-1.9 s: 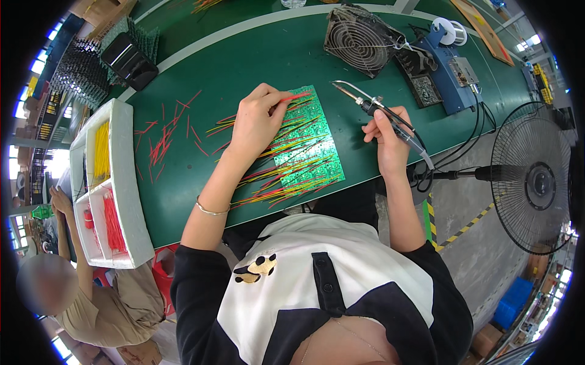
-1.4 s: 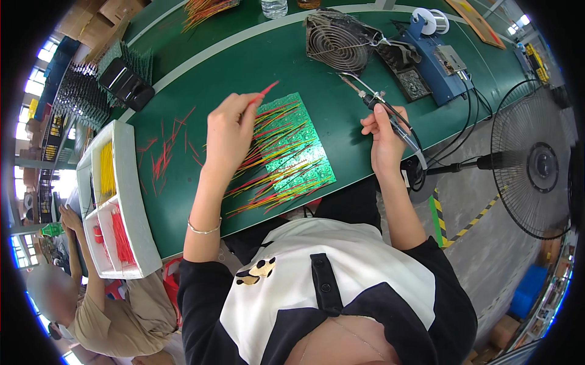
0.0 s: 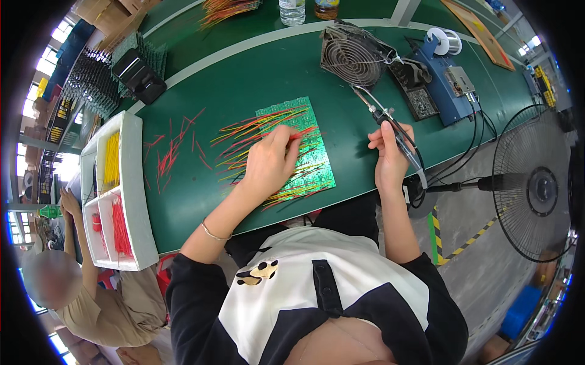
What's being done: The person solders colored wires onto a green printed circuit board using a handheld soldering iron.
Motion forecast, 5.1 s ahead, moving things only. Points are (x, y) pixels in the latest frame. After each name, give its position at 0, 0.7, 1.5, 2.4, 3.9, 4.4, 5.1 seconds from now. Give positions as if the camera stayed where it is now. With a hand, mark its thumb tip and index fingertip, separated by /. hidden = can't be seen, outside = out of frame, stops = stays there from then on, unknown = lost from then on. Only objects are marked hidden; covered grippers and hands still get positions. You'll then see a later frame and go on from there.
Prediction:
soldering iron with solder feed tube: (389, 126) (378, 142) (369, 148) (373, 140) (393, 130) (385, 138) (390, 132)
small bunch of red wires: (301, 133) (288, 122) (292, 121) (292, 122) (291, 121) (292, 125) (300, 125)
left hand: (298, 142)/(294, 137) (286, 128)/(284, 124) (286, 128)/(286, 124) (285, 129)/(288, 123) (285, 128)/(288, 124) (283, 129)/(285, 123) (309, 159)/(312, 150)
right hand: (387, 122)/(387, 126) (370, 139)/(375, 141) (361, 143)/(367, 148) (371, 138)/(375, 144) (395, 127)/(394, 133) (386, 134)/(389, 140) (392, 130)/(392, 137)

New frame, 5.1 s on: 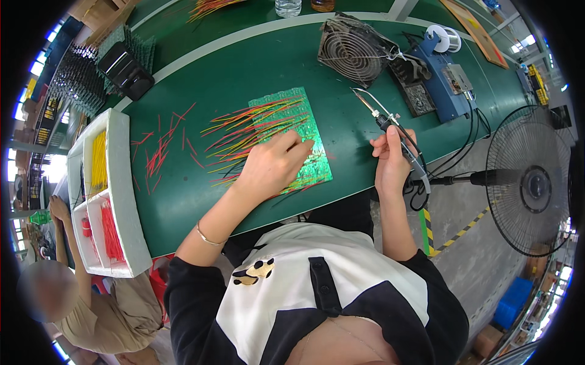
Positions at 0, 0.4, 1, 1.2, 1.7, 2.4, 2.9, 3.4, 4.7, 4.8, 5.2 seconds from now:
soldering iron with solder feed tube: (390, 129) (387, 127) (382, 129) (381, 129) (379, 130) (366, 139) (363, 139) (367, 138) (392, 127) (392, 128) (384, 136)
green circuit board with wires: (292, 139) (287, 128) stops
small bunch of red wires: (298, 120) (304, 120) (283, 123) (283, 121) (291, 118) (289, 117) (289, 118) (291, 118) (290, 130) stops
left hand: (307, 156)/(310, 147) (283, 129)/(292, 115) (282, 124)/(281, 119) (282, 122)/(282, 117) (283, 122)/(285, 119) (281, 123)/(285, 118) (279, 123)/(285, 117) (283, 123)/(285, 118) (282, 134)/(284, 129) stops
right hand: (392, 127)/(392, 134) (389, 125)/(390, 130) (383, 128)/(385, 131) (383, 128)/(384, 133) (381, 130)/(382, 133) (360, 135)/(366, 139) (356, 136)/(362, 141) (363, 134)/(368, 139) (393, 126)/(394, 132) (393, 128)/(394, 134) (384, 138)/(387, 140)

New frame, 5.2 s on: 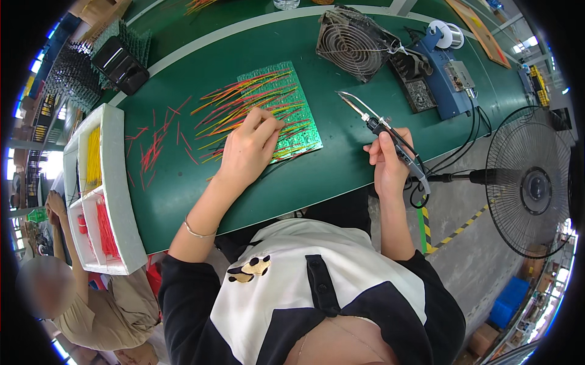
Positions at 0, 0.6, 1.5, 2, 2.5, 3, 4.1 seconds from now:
soldering iron with solder feed tube: (382, 131) (369, 144) (378, 134) (388, 128) (383, 128) (382, 128) (378, 135)
small bunch of red wires: (284, 126) (286, 126) (285, 127) (269, 120) (282, 124) (286, 123) (288, 122)
left hand: (275, 130)/(279, 127) (276, 133)/(280, 129) (278, 133)/(280, 130) (264, 130)/(264, 125) (276, 127)/(276, 123) (276, 128)/(281, 122) (278, 131)/(285, 122)
right hand: (382, 133)/(385, 135) (366, 141)/(372, 145) (379, 134)/(382, 140) (387, 126)/(388, 132) (384, 126)/(385, 130) (384, 127)/(385, 134) (378, 134)/(381, 140)

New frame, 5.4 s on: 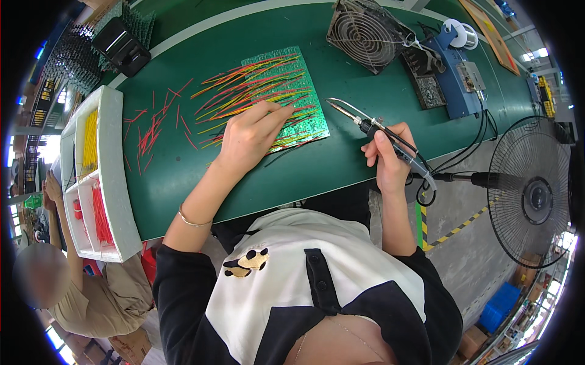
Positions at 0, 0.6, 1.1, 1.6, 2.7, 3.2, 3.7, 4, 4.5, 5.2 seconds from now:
soldering iron with solder feed tube: (378, 132) (375, 137) (375, 136) (375, 136) (378, 135) (378, 134) (378, 133) (383, 127) stops

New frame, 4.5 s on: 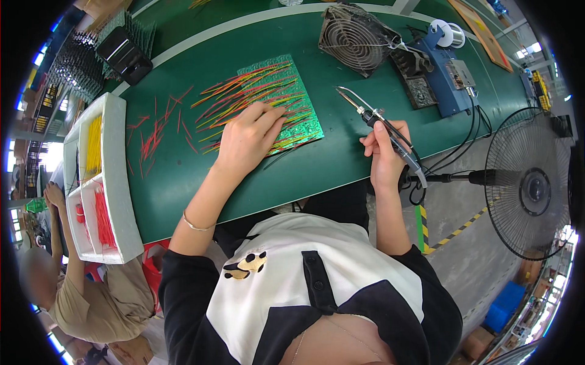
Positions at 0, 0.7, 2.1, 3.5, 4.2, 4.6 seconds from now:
soldering iron with solder feed tube: (379, 125) (377, 126) hidden (385, 133) (375, 153) (374, 153)
small bunch of red wires: (286, 113) (286, 114) (279, 120) (292, 138) stops
left hand: (281, 120)/(283, 112) (280, 119)/(279, 116) (271, 124)/(273, 121) (284, 144)/(289, 136) unknown

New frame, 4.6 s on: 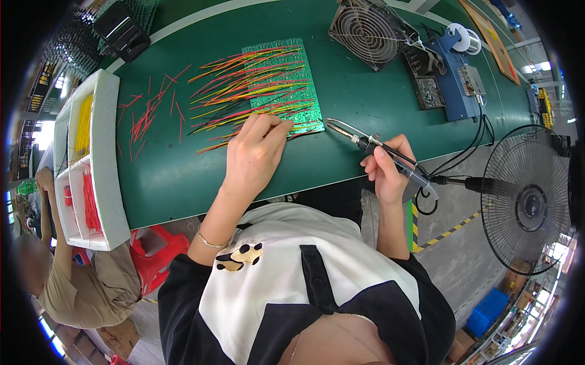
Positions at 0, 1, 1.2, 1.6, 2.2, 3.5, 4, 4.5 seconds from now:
soldering iron with solder feed tube: (378, 151) (383, 148) (381, 150) (378, 150) (382, 150) (383, 149) (384, 149) (390, 141)
right hand: (379, 146)/(383, 153) (386, 144)/(389, 150) (383, 145)/(387, 151) (379, 147)/(383, 153) (382, 147)/(385, 153) (385, 146)/(387, 151) (385, 146)/(388, 151) (396, 140)/(397, 146)

